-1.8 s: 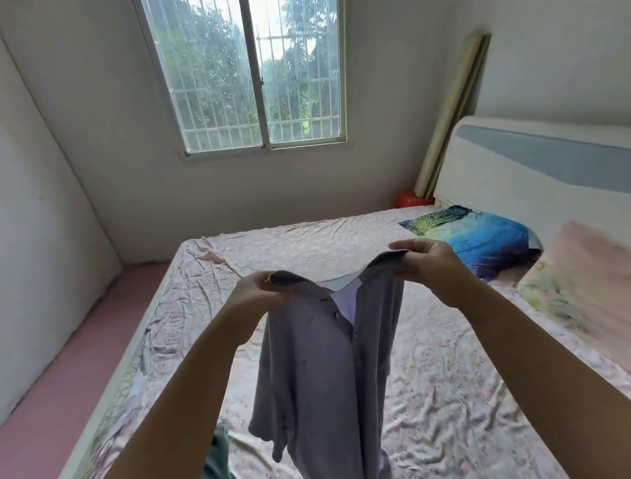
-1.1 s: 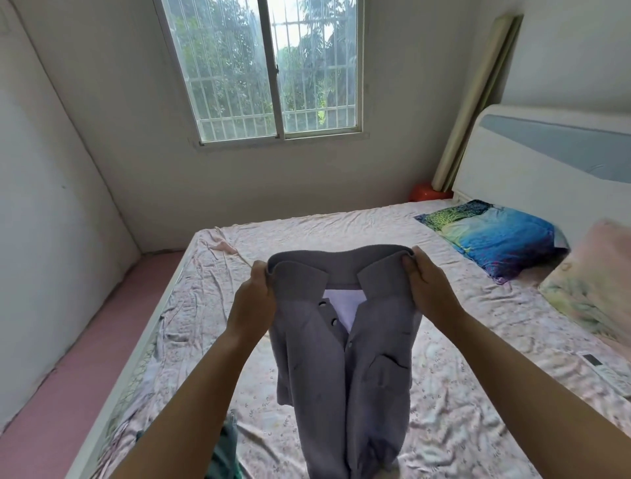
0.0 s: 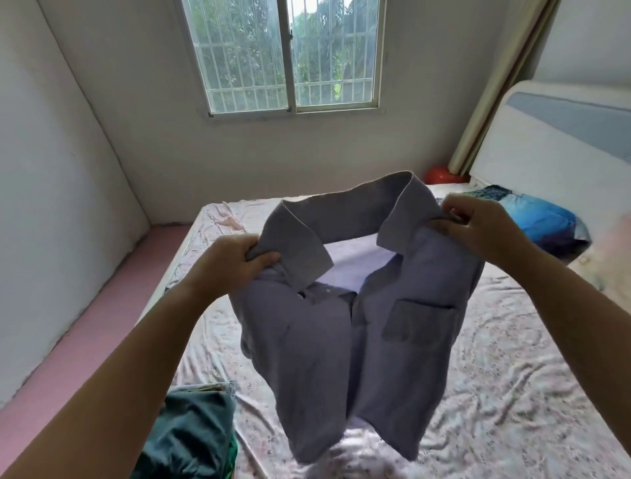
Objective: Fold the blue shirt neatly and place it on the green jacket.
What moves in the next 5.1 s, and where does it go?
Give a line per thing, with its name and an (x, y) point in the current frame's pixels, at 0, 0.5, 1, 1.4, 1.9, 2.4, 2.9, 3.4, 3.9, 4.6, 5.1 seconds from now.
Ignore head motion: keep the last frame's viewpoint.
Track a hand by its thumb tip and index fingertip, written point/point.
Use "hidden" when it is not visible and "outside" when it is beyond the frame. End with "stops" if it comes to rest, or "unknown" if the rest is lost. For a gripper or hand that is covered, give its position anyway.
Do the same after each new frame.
blue polo shirt: (353, 331) (341, 346) (344, 436) outside (354, 455) (345, 428) (340, 405) (343, 410) (348, 422) (346, 430) (345, 436)
left hand: (279, 252)/(250, 263) (257, 284)/(255, 296) (225, 376)/(184, 414) (246, 360)/(205, 383) (294, 374)/(285, 387) (295, 355)/(293, 362) (295, 335)/(292, 340) (291, 355)/(282, 350) (255, 406)/(254, 409) outside outside
right hand: (425, 224)/(449, 228) (433, 267)/(449, 277) (495, 359)/(536, 396) (456, 346)/(478, 353) (388, 353)/(393, 357) (371, 343)/(373, 345) (361, 327)/(363, 329) (364, 349)/(366, 337) (323, 436)/(322, 423) outside outside

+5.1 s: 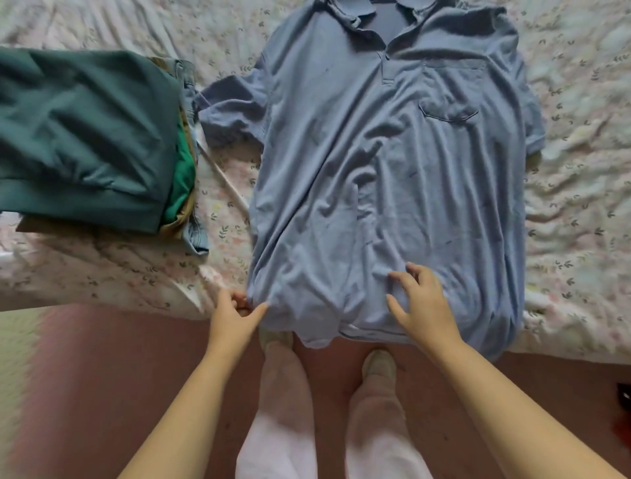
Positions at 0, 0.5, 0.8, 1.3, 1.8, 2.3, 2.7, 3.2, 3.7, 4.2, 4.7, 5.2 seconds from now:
blue polo shirt: (385, 178) (380, 187) (381, 185) (389, 180) (406, 182) (399, 185) (398, 185) (407, 187) (395, 185) (391, 178) (399, 185) (398, 182)
left hand: (265, 303)/(246, 301) (223, 324)/(222, 331) (233, 324)/(226, 318) (401, 314)/(395, 302) (438, 321)/(427, 308) (448, 325)/(456, 328) (456, 327)/(457, 329) (468, 337)/(477, 340) (436, 338)/(431, 336) (367, 332)/(345, 326) (361, 359)/(356, 354) (339, 334)/(340, 329)
right hand: (388, 299)/(391, 277) (332, 320)/(337, 291) (359, 312)/(353, 298) (497, 321)/(508, 316) (548, 333)/(556, 339) (513, 326)/(520, 327) (510, 323)/(515, 328) (551, 338)/(562, 344) (529, 341)/(559, 340) (484, 338)/(489, 344) (499, 362)/(513, 363) (532, 373)/(571, 363)

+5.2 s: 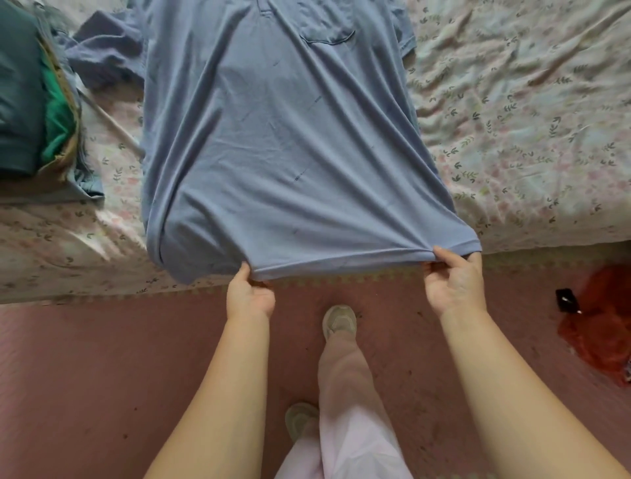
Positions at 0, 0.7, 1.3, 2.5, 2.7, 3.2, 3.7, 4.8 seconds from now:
blue polo shirt: (286, 99) (288, 102) (291, 106) (278, 97) (278, 97) (278, 97) (271, 80) (296, 103)
left hand: (250, 254)/(250, 248) (214, 271)/(214, 266) (206, 278)/(194, 272) (148, 129)/(152, 130) (116, 95)/(114, 96) (124, 79)/(113, 90) (103, 57)/(86, 62) (143, 95)/(138, 82)
right hand: (428, 248)/(458, 228) (290, 271)/(288, 268) (260, 264)/(270, 253) (332, 106)/(332, 98) (269, 89)/(266, 82) (108, 9)/(110, 6) (99, 20)/(98, 21) (240, 44)/(229, 19)

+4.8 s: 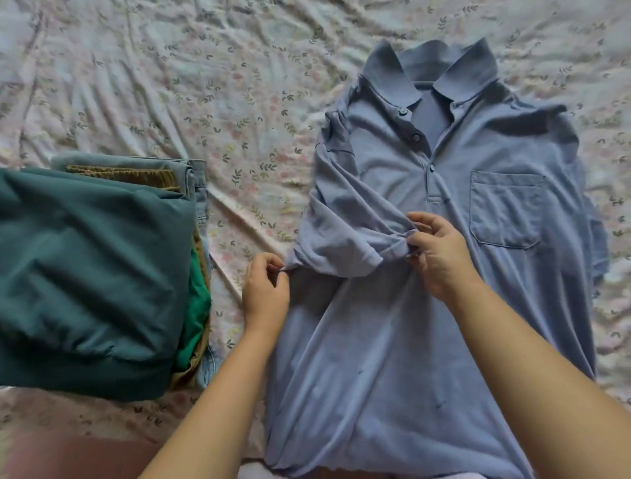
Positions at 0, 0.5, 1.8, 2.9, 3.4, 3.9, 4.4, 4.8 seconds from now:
left hand: (280, 272)/(281, 265) (284, 265)/(292, 259) (331, 290)/(325, 299) (332, 306)/(323, 313) (353, 311)/(347, 313) (317, 266)/(311, 270) (309, 224)/(298, 222) (313, 240)/(299, 239)
right hand: (404, 240)/(403, 219) (395, 260)/(410, 234) (345, 288)/(367, 272) (430, 239)/(420, 229) (467, 268)/(444, 259) (384, 172)/(385, 175) (371, 145)/(378, 156) (397, 211)/(415, 207)

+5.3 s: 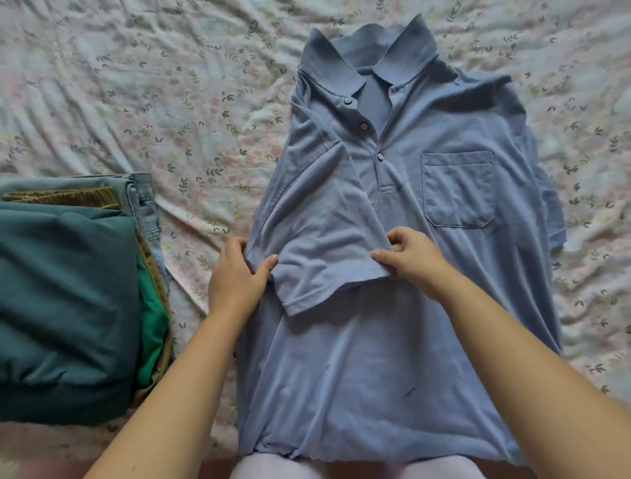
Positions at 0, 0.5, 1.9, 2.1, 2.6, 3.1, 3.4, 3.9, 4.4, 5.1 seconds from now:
blue polo shirt: (399, 262) (413, 269) (462, 243) (429, 255) (408, 267) (393, 265) (398, 264) (398, 267) (389, 273) (400, 272)
left hand: (272, 252)/(248, 245) (422, 226)/(405, 218) (476, 132)/(477, 149) (472, 194)/(453, 184) (389, 198)/(397, 199) (439, 194)/(433, 193) (409, 206)/(408, 205) (436, 267)/(413, 251) (358, 233)/(352, 233) (314, 238)/(342, 220)
right hand: (369, 253)/(376, 247) (565, 241)/(569, 236) (519, 229)/(517, 223) (522, 226)/(529, 224) (480, 240)/(482, 228) (460, 261)/(477, 260) (484, 270)/(509, 273) (483, 278)/(487, 281) (459, 309)/(467, 305) (447, 311)/(428, 287)

